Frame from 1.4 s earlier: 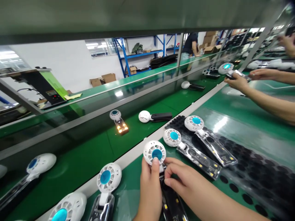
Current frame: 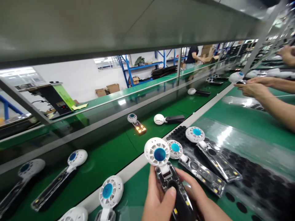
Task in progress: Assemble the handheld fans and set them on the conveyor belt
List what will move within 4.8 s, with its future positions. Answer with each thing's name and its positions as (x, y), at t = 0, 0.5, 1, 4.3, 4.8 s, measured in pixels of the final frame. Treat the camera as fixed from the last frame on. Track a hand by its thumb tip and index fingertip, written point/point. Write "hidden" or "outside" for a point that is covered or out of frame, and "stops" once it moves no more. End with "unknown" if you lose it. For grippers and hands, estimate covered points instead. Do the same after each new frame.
white handheld fan with clear handle: (167, 178) (167, 179) (145, 159) (163, 114) (163, 114)
white handheld fan with clear handle: (211, 152) (211, 152) (211, 152) hidden (174, 195)
left hand: (173, 184)/(154, 163) (173, 184)/(151, 163) (148, 154)/(141, 146) unknown

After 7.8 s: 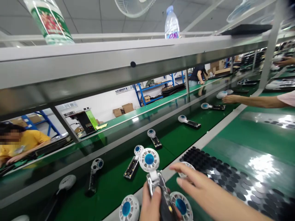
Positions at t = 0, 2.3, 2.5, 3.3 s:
white handheld fan with clear handle: (157, 183) (167, 210) (169, 210) (167, 206)
left hand: (156, 183)/(153, 180) (160, 191)/(165, 190) (164, 193)/(165, 187) (169, 197)/(167, 192)

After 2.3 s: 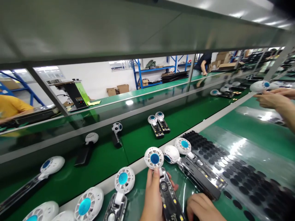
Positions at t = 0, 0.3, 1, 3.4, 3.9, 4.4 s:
white handheld fan with clear handle: (163, 181) (164, 180) (163, 177) (165, 117) stops
white handheld fan with clear handle: (33, 182) (33, 182) (33, 182) (173, 147) (158, 176) (163, 174)
left hand: (155, 165)/(158, 164) (159, 166)/(157, 162) (162, 170)/(159, 166) (165, 132)/(162, 130) (147, 160)/(169, 171) unknown

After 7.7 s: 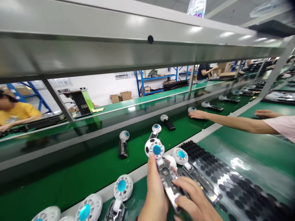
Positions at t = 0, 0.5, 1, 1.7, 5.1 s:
soccer-pattern handheld fan: (165, 172) (162, 191) (164, 192) (165, 190) (131, 137)

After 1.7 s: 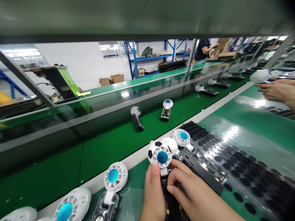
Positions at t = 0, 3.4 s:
soccer-pattern handheld fan: (165, 175) (121, 119)
left hand: (156, 158)/(163, 157) (141, 168)/(149, 165)
right hand: (172, 186)/(170, 191) (163, 199)/(164, 207)

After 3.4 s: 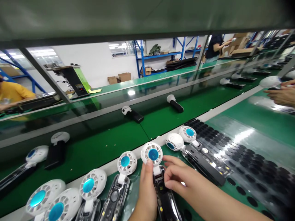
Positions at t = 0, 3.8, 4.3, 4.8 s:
white handheld fan with clear handle: (159, 179) (173, 100) stops
white handheld fan with clear handle: (57, 150) hidden (146, 137) (159, 159)

